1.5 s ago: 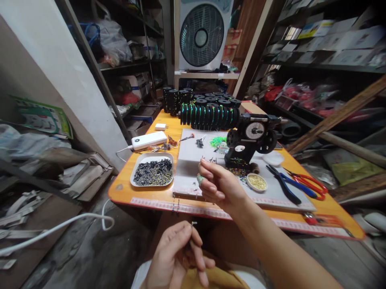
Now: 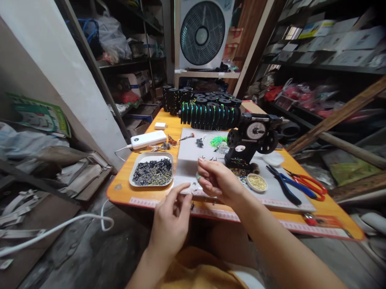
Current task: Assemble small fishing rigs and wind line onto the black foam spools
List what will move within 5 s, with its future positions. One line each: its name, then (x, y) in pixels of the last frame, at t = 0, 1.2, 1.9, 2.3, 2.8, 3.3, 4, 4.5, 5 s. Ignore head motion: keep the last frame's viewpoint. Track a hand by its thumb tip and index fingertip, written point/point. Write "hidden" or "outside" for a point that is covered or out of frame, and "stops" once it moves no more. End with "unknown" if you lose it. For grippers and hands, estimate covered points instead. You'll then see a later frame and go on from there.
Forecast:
small fishing rig on thin line: (192, 204) (198, 227) (182, 207) stops
small fishing rig on thin line: hidden hidden (202, 174) (203, 187) (199, 221) (199, 231) (203, 178) (199, 203) (194, 216)
left hand: (191, 198)/(191, 187) (201, 214)/(205, 226) (184, 228)/(174, 201) (199, 188)/(205, 177) (197, 211)/(210, 228) (197, 218)/(214, 234) (203, 178)/(205, 194) (200, 201)/(206, 220) (193, 214)/(201, 235)
right hand: (198, 158)/(207, 176) (199, 160)/(202, 177) (195, 144)/(193, 157) (205, 158)/(204, 178) (207, 162)/(213, 178) (207, 161)/(209, 178) (201, 162)/(194, 175) (204, 156)/(214, 173) (203, 157)/(212, 174)

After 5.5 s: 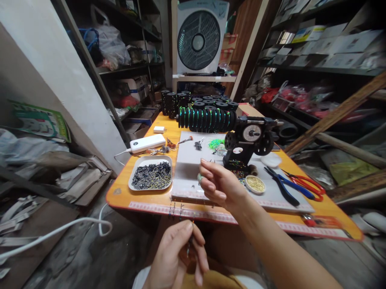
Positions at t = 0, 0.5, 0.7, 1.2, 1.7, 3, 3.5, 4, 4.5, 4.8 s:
small fishing rig on thin line: (191, 229) (188, 225) (188, 228) (187, 229) (184, 228) (186, 235) (188, 235) (186, 231) (189, 201) (207, 188)
left hand: (194, 222)/(202, 243) (191, 232)/(202, 225) (189, 234)/(196, 229) (186, 240)/(189, 233) (185, 239)/(186, 232) (184, 243)/(184, 234) (186, 242)/(186, 232) (183, 239)/(189, 226) (189, 190)/(195, 181) (197, 173)/(202, 189)
right hand: (201, 159)/(210, 177) (189, 213)/(188, 217) (188, 217)/(189, 220) (188, 212)/(187, 220) (187, 207)/(187, 218) unknown

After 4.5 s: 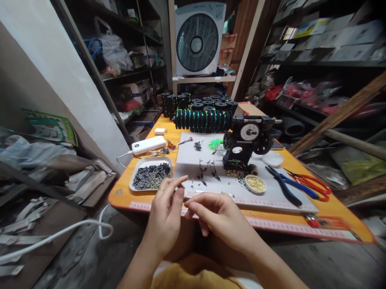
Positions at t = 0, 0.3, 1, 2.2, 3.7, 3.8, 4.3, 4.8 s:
small fishing rig on thin line: (184, 201) (200, 188) (190, 190) (189, 203) stops
small fishing rig on thin line: hidden hidden hidden hidden (202, 216) (202, 234) (199, 251) (195, 207)
left hand: (184, 190)/(190, 181) (192, 173)/(196, 188) (190, 190)/(195, 204) (188, 196)/(191, 204) (203, 219)/(210, 243) (201, 227)/(211, 249) (197, 238)/(213, 265) (190, 210)/(202, 200)
right hand: (189, 204)/(184, 214) (207, 183)/(199, 181) (194, 151)/(202, 165) (205, 141)/(198, 138) (206, 171)/(214, 191) (205, 172)/(214, 192) (205, 172)/(213, 191) (198, 179)/(190, 191)

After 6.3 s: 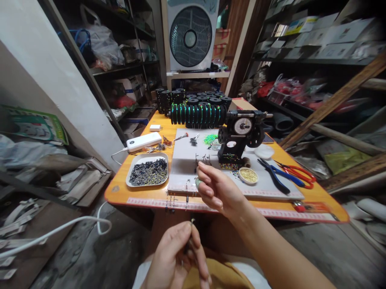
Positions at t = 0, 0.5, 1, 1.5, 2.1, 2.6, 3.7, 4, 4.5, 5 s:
small fishing rig on thin line: (192, 222) (191, 222) (192, 219) (194, 206) (193, 202) (188, 200) (180, 198) stops
small fishing rig on thin line: hidden hidden hidden hidden hidden hidden (196, 163) (195, 167) (206, 187) (199, 221)
left hand: (189, 223)/(198, 246) (187, 228)/(198, 250) (193, 223)/(201, 236) (193, 185)/(195, 185) (198, 205)/(202, 219) (192, 204)/(198, 213) (194, 213)/(183, 191) (186, 217)/(182, 199) (207, 191)/(215, 211) (199, 212)/(213, 229)
right hand: (199, 162)/(208, 182) (199, 163)/(207, 181) (198, 163)/(200, 179) (192, 167)/(182, 175) (199, 161)/(206, 176) (200, 160)/(205, 177) (192, 140)/(191, 144) (200, 148)/(199, 163) (208, 160)/(211, 178) (206, 161)/(209, 176)

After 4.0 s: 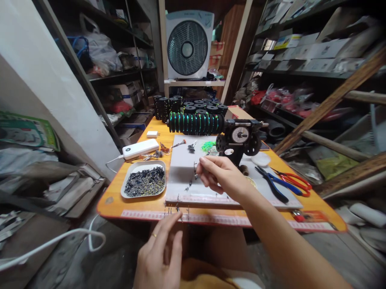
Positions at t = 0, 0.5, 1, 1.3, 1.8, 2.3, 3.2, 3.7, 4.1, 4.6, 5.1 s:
small fishing rig on thin line: (194, 178) (206, 199) (200, 237) (201, 244) (198, 197) (197, 199) (192, 227) (193, 221) (195, 209) (199, 191) (197, 210)
left hand: (185, 233)/(181, 212) (208, 204)/(216, 226) (199, 227)/(215, 247) (202, 231)/(218, 251) (200, 187)/(208, 188) (199, 200)/(207, 218) (191, 229)/(199, 251) (194, 227)/(204, 227) (190, 215)/(186, 200) (203, 192)/(205, 199) (205, 218)/(209, 229)
right hand: (199, 159)/(199, 174) (208, 171)/(212, 190) (205, 172)/(209, 188) (206, 172)/(209, 189) (199, 175)/(189, 183) (202, 162)/(212, 178) (198, 167)/(205, 184) (199, 165)/(204, 182) (194, 170)/(186, 181) (201, 164)/(204, 179) (202, 163)/(207, 178)

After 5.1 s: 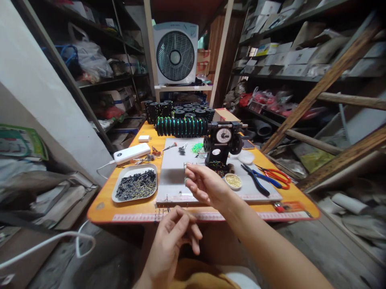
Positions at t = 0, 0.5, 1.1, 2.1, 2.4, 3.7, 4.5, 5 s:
small fishing rig on thin line: (183, 207) (181, 214) (178, 214) (174, 208) (174, 208) (174, 208) hidden hidden
small fishing rig on thin line: hidden hidden hidden (184, 174) (190, 183) (186, 239) (185, 187) (185, 183)
left hand: (189, 214)/(194, 224) (184, 216)/(192, 224) (181, 219)/(187, 231) (168, 211)/(172, 203) (189, 187)/(196, 188) (187, 227)/(194, 248) (185, 181)/(195, 186) (190, 198)/(198, 214)
right hand: (186, 163)/(191, 177) (180, 203)/(182, 211) (179, 204)/(179, 211) (182, 155)/(183, 169) (189, 169)/(190, 185) (190, 172)/(193, 188) (187, 170)/(177, 176) (191, 154)/(201, 165)

